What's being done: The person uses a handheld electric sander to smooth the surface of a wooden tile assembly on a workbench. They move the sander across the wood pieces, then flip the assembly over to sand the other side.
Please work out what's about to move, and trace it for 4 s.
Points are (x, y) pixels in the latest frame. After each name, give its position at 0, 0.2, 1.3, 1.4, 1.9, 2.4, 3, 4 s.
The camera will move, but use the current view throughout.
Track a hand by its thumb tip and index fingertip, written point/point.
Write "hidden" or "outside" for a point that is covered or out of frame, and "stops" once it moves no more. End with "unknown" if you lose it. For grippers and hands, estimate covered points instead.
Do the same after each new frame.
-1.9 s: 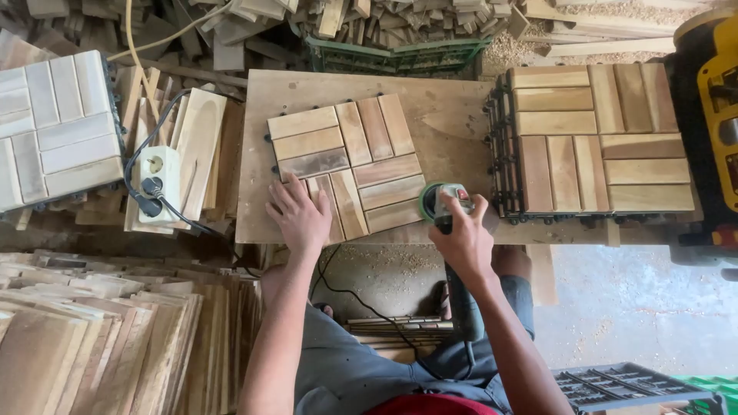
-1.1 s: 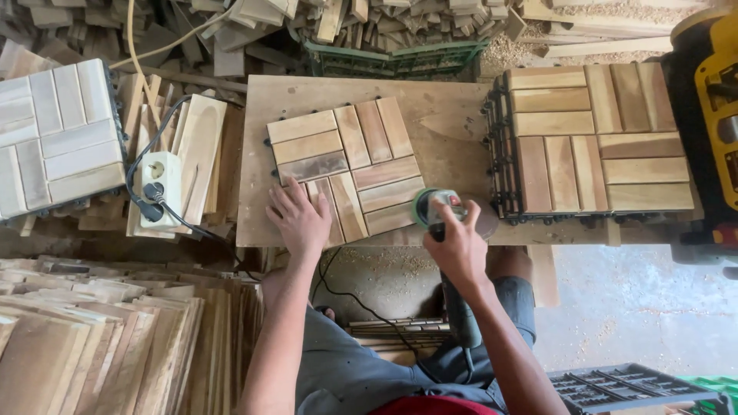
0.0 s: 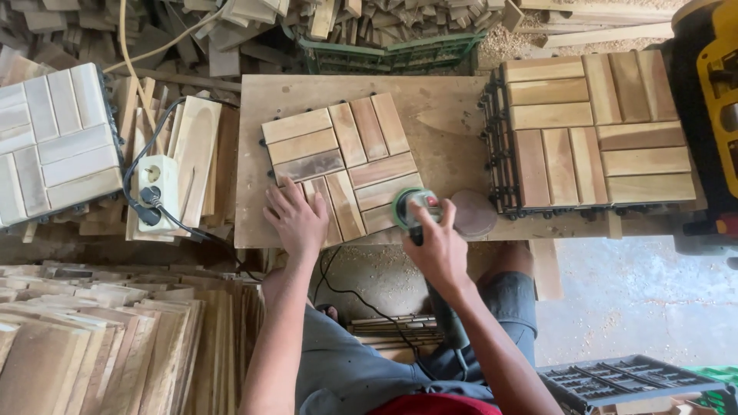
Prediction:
handheld electric sander with green disc: (434, 263) (400, 268) (398, 263) (406, 261) (438, 252) (426, 246) (394, 242) (395, 232)
right hand: (408, 238)/(413, 207) (376, 259)/(366, 223) (371, 249)/(362, 212) (378, 246)/(370, 210) (416, 229)/(419, 195) (402, 225)/(400, 190) (366, 227)/(360, 189) (368, 213)/(364, 180)

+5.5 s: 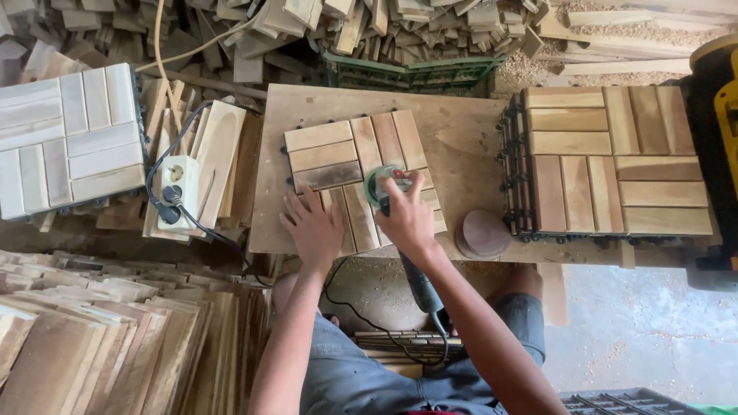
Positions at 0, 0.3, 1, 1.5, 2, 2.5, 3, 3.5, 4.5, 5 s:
handheld electric sander with green disc: (406, 237) (416, 237) (404, 234) (430, 227) (449, 221) (395, 234) (409, 238) (416, 239) (443, 233) (461, 228)
right hand: (384, 215)/(384, 185) (393, 211)/(394, 181) (379, 210)/(378, 179) (408, 202)/(411, 170) (431, 192)/(441, 162) (369, 213)/(367, 180) (383, 218)/(377, 187) (388, 220)/(382, 188) (415, 212)/(414, 180) (437, 204)/(443, 174)

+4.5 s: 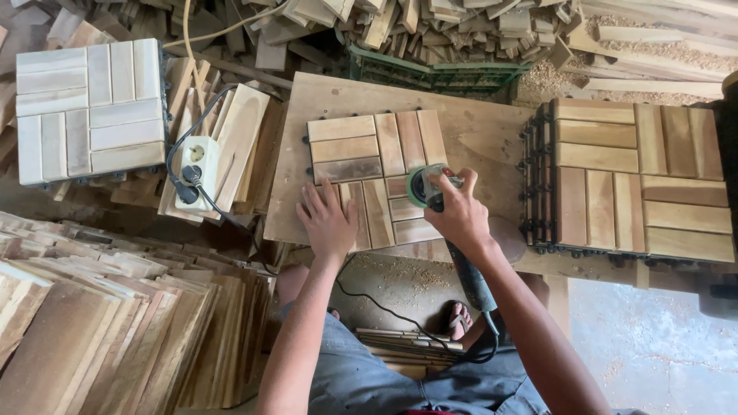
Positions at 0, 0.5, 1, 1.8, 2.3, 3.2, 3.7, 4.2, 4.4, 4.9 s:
handheld electric sander with green disc: (457, 237) (475, 234) (483, 245) (438, 271) (471, 256) (469, 271) (475, 279) (443, 287) (478, 279) (436, 263)
left hand: (352, 201)/(324, 180) (353, 202)/(324, 179) (353, 201)/(323, 179) (354, 199)/(324, 178) (352, 199)/(323, 179) (353, 201)/(323, 180) (352, 200)/(323, 180) (354, 211)/(328, 190) (359, 218)/(332, 196) (392, 247)/(363, 219)
right hand: (430, 213)/(433, 182) (453, 207)/(461, 177) (465, 213)/(476, 184) (414, 247)/(416, 216) (452, 228)/(458, 198) (449, 242)/(460, 212) (454, 250)/(466, 221) (417, 263)/(418, 232) (456, 248)/(468, 219) (408, 236)/(415, 203)

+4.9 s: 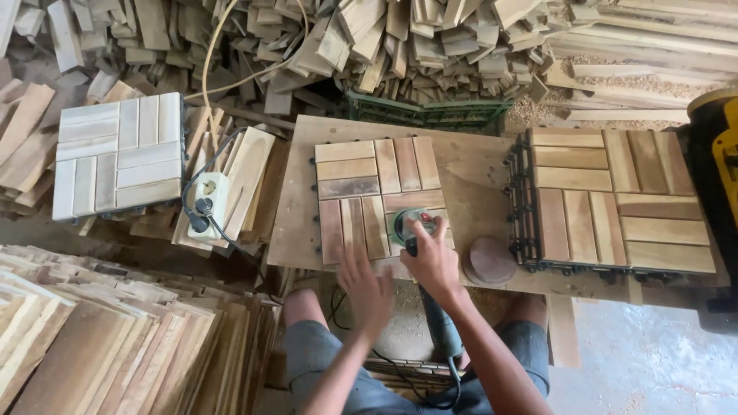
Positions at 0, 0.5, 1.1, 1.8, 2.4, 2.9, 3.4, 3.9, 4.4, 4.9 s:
handheld electric sander with green disc: (430, 279) (437, 262) (429, 245) (402, 246) (442, 245) (405, 243) (429, 244) (423, 241) (419, 245) (452, 246)
left hand: (388, 264)/(360, 239) (472, 293)/(442, 258) (452, 269)/(414, 230) (425, 276)/(391, 232) (465, 274)/(437, 229) (427, 272)/(396, 232) (455, 285)/(424, 246) (450, 283)/(420, 245) (446, 289)/(411, 251) (478, 291)/(445, 250)
right hand: (404, 254)/(408, 223) (415, 241)/(420, 210) (398, 208)/(406, 184) (368, 214)/(372, 185) (423, 203)/(430, 180) (378, 206)/(381, 182) (409, 200)/(415, 180) (400, 199)/(406, 179) (394, 204)/(397, 182) (430, 203)/(438, 185)

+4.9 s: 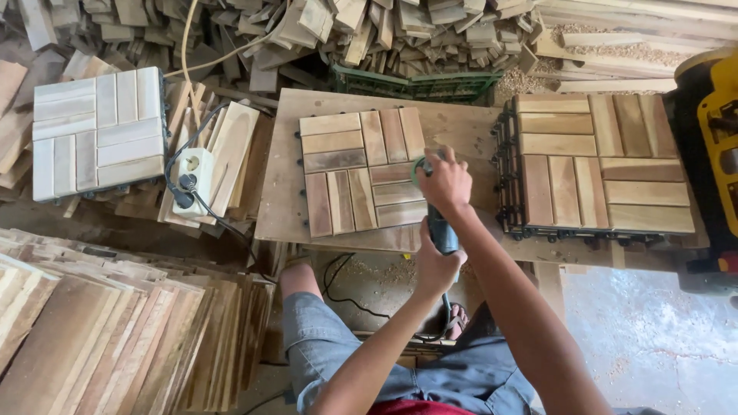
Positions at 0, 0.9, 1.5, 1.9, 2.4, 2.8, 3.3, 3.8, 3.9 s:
handheld electric sander with green disc: (439, 214) (436, 203) (394, 208) (444, 204) (397, 222) (453, 218) (445, 232) (439, 212) (441, 207)
left hand: (465, 256)/(432, 218) (463, 243)/(431, 205) (426, 242)/(389, 208) (464, 245)/(437, 205) (440, 250)/(392, 222) (477, 259)/(448, 217) (458, 286)/(431, 237) (420, 243)/(410, 223) (364, 201)/(340, 187)
right hand: (418, 173)/(425, 154) (418, 163)/(424, 145) (364, 173)/(366, 150) (428, 164)/(437, 146) (366, 191)/(366, 166) (436, 177)/(443, 158) (431, 213)/(467, 179) (423, 210)/(438, 196) (425, 205)/(440, 194)

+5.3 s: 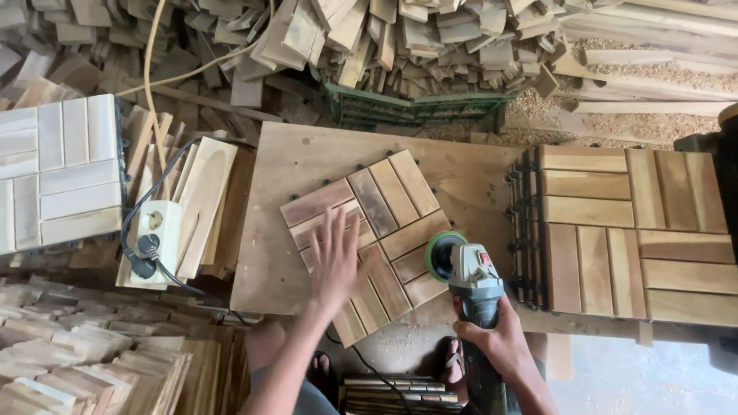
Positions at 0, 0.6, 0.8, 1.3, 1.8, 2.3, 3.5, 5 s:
handheld electric sander with green disc: (479, 317) (458, 325) (452, 321) (429, 326) (416, 307) (406, 297) (404, 299) (431, 281)
square slatted wooden deck tile: (377, 241) (369, 222) (371, 213) stops
left hand: (381, 251)/(357, 211) (365, 313)/(363, 244) (365, 300)/(363, 238) (406, 345)/(381, 292) (447, 383)/(416, 334) (436, 363)/(397, 318) (428, 358)/(387, 295) (458, 346)/(419, 282)
right hand: (457, 326)/(468, 303) (437, 330)/(451, 305) (429, 330)/(448, 301) (402, 327)/(427, 301) (389, 307)/(424, 270) (379, 275)/(400, 224) (373, 242)/(379, 213) (408, 244)/(412, 205)

